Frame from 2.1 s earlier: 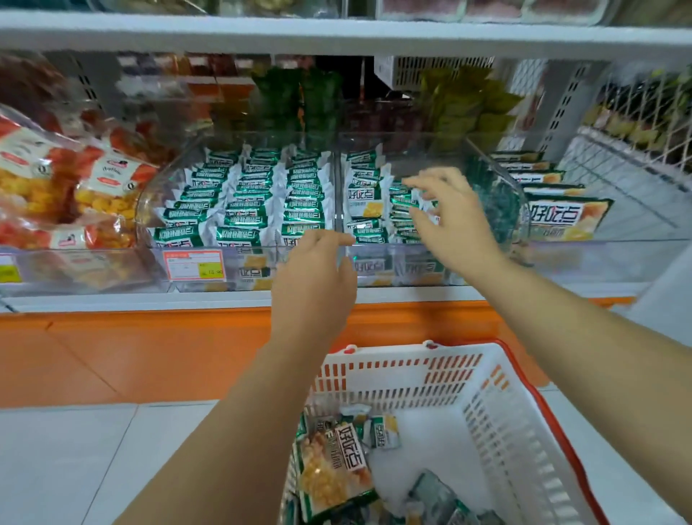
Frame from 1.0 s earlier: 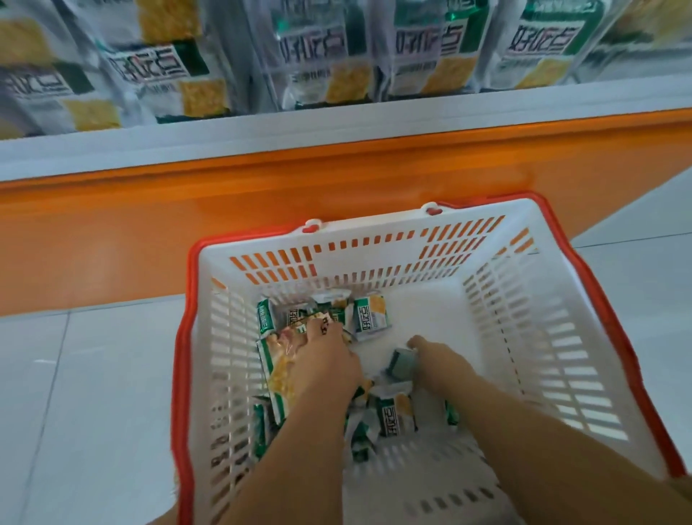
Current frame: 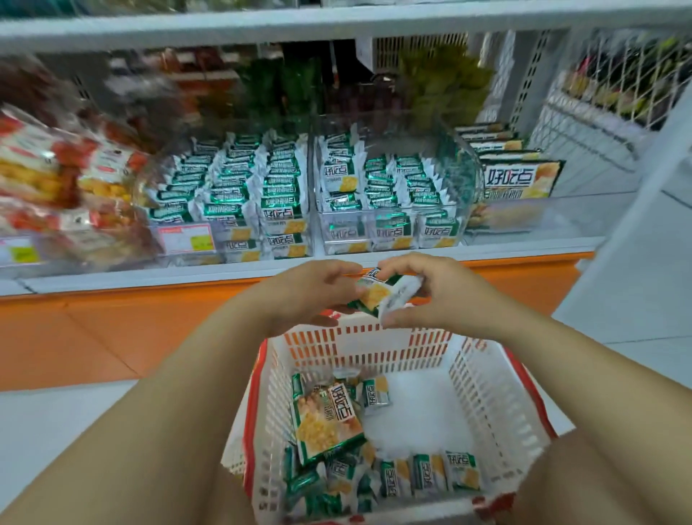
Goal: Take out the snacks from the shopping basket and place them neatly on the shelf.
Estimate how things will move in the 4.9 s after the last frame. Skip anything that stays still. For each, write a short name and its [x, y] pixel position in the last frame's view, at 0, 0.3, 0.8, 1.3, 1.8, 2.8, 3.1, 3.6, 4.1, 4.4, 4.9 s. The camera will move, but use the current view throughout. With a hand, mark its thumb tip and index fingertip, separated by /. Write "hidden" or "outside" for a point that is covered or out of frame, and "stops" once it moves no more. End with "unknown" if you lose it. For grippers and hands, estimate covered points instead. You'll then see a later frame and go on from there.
small green and white biscuit packet: [384, 294] [380, 245] [344, 174] [339, 182] stops
small green and white biscuit packet: [462, 472] [462, 472] [462, 472] [462, 472] [462, 472] [454, 463] [424, 407] [404, 323] [361, 214] [352, 180] [342, 194]
left hand: [367, 286]/[369, 272] [378, 253]/[377, 242] [323, 227]/[317, 196] [324, 225]/[317, 197] [360, 311]/[366, 301] [357, 424]/[354, 402] [367, 401]/[364, 397] [394, 320]/[391, 300] [351, 218]/[346, 212] [318, 243]/[306, 212] [331, 249]/[318, 213]
right hand: [373, 317]/[371, 280] [385, 252]/[391, 223] [351, 172]/[350, 160] [351, 183]/[342, 162] [409, 315]/[402, 311] [460, 461]/[460, 461] [411, 396]/[428, 396] [379, 306]/[402, 305] [361, 216]/[365, 193] [357, 176]/[359, 158] [350, 192]/[345, 174]

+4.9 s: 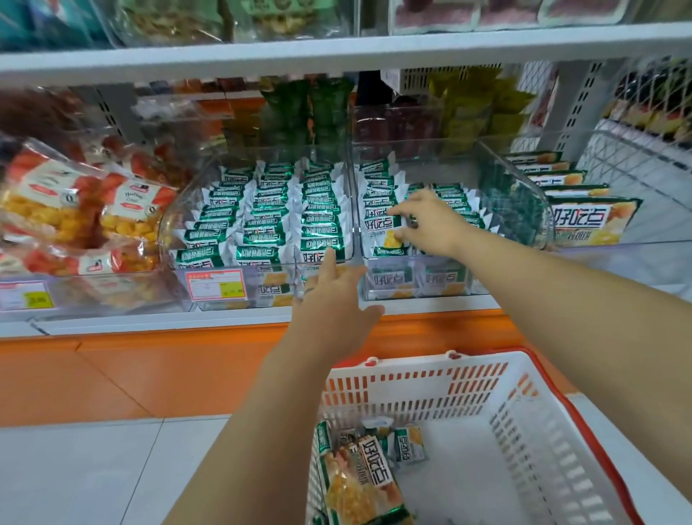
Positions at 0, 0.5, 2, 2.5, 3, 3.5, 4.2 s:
small green and white biscuit packet: outside outside [447, 346] [406, 217] [386, 235] [382, 230] [382, 230]
left hand: [381, 304]/[364, 259] [408, 448]/[396, 418] [377, 300]/[374, 271] [359, 284]/[342, 244] [369, 281]/[348, 248] [383, 421]/[380, 395] [383, 477]/[365, 454]
right hand: [395, 232]/[388, 210] [461, 395]/[451, 384] [449, 362]/[459, 338] [406, 216]/[417, 189] [392, 238]/[392, 214] [466, 410]/[454, 403] [415, 452]/[396, 415]

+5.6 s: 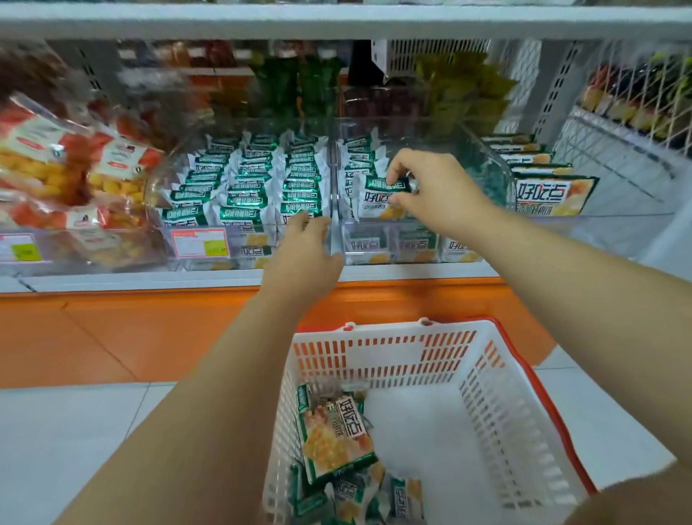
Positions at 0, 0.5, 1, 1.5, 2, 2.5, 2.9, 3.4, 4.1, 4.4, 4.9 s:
small green and white biscuit packet: [381, 199] [365, 214] [367, 211] [367, 211] [367, 211] [367, 211] [367, 211] [369, 211] [360, 197] stops
small green and white biscuit packet: [405, 499] [405, 499] [405, 499] [405, 499] [400, 504] [423, 392] [414, 225] [419, 188] [367, 211] stops
left hand: [336, 249]/[324, 213] [339, 241]/[325, 208] [348, 260]/[357, 241] [357, 439]/[347, 415] [366, 445]/[348, 418] [368, 374]/[363, 369] [364, 208]/[369, 201] [364, 216]/[363, 193] [352, 174]/[370, 177] [372, 191]/[374, 177] [375, 202]/[377, 191]
right hand: [389, 193]/[388, 180] [375, 208]/[366, 201] [410, 272]/[398, 261] [410, 456]/[403, 439] [400, 502]/[389, 463] [407, 373]/[406, 366] [419, 209]/[425, 202] [427, 180]/[417, 165] [377, 208]/[367, 191] [384, 186]/[386, 167] [390, 198]/[383, 182]

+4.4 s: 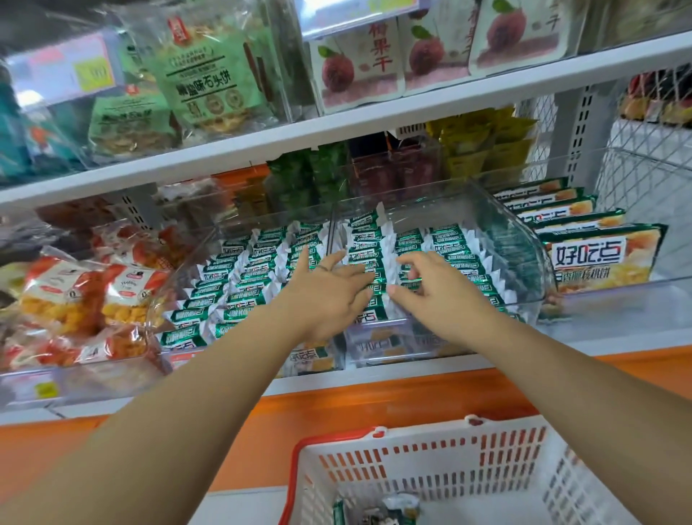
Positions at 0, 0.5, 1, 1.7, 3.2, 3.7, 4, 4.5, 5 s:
large green and yellow biscuit pack: outside outside outside outside [653, 228] [572, 282] [566, 292] [607, 285] [607, 285]
left hand: [372, 286]/[376, 265] [370, 306]/[375, 287] outside/[364, 505] [371, 517]/[344, 493] [667, 210]/[691, 153] [563, 261]/[563, 240] [540, 288]/[550, 269] [414, 466]/[419, 433] outside
right hand: [382, 281]/[385, 254] [387, 298]/[380, 277] outside outside/[408, 501] outside [654, 268]/[643, 230] [644, 273]/[637, 234] [490, 443]/[474, 430] outside

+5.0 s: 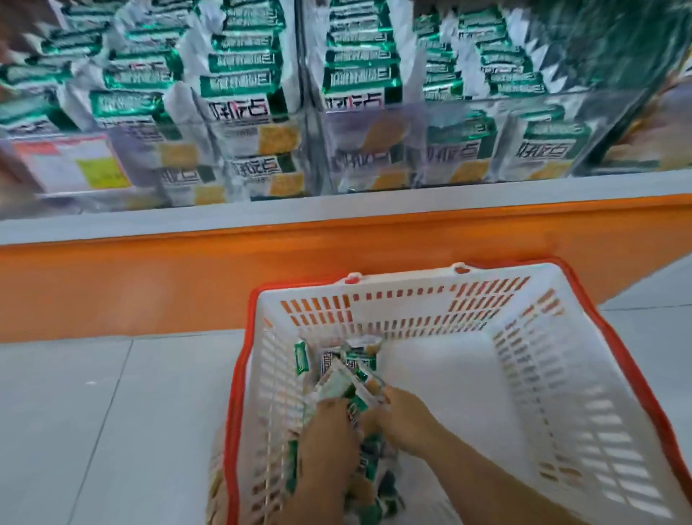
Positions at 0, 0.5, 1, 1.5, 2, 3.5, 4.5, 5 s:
small green and white biscuit packet: [363, 398] [387, 380] [454, 225] outside outside hidden outside outside
small green and white biscuit packet: hidden hidden [365, 422] [365, 422] [365, 422] [365, 422] [428, 320] [536, 0]
left hand: [353, 418]/[349, 401] [391, 388]/[383, 361] [457, 235]/[459, 173] outside outside [333, 402]/[341, 376] [418, 327]/[428, 272] [466, 2]/outside
right hand: [363, 420]/[367, 403] [395, 376]/[420, 383] [455, 238]/[409, 155] outside outside [397, 422]/[397, 404] [420, 328]/[419, 295] [527, 44]/outside

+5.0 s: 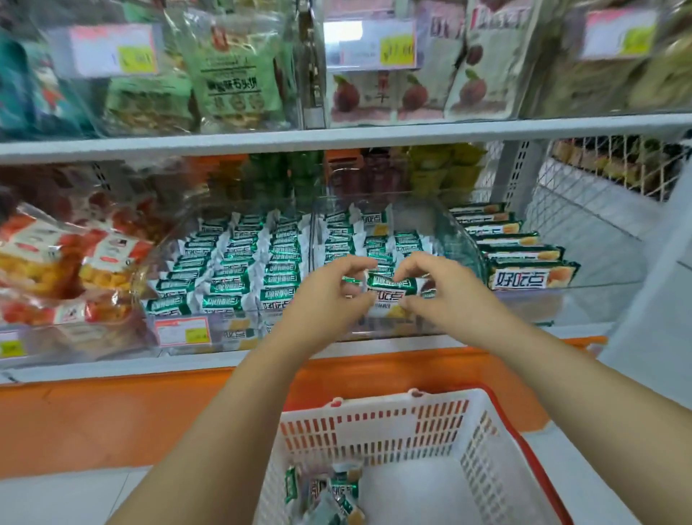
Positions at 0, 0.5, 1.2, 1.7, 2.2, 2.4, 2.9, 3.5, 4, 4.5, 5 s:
small green and white biscuit packet: [391, 292] [377, 226] stops
small green and white biscuit packet: [342, 507] [342, 507] [342, 507] [342, 507] [335, 518] [335, 517] [377, 455] [379, 294] [387, 230] [377, 240] [379, 245]
left hand: [373, 286]/[379, 258] [316, 249]/[321, 227] [318, 261]/[318, 232] [329, 498]/[325, 457] outside/[326, 501] outside/[328, 505] [362, 446]/[350, 427] [369, 291]/[353, 254] [317, 253]/[317, 236] [316, 249]/[315, 233] [310, 363]/[316, 344]
right hand: [396, 298]/[391, 281] [389, 223]/[385, 212] [384, 249]/[380, 222] [399, 510]/[397, 484] [346, 519]/[339, 509] [343, 523]/[343, 513] [382, 461]/[377, 446] [383, 301]/[375, 279] [393, 236]/[389, 223] [381, 243]/[375, 229] [385, 357]/[376, 351]

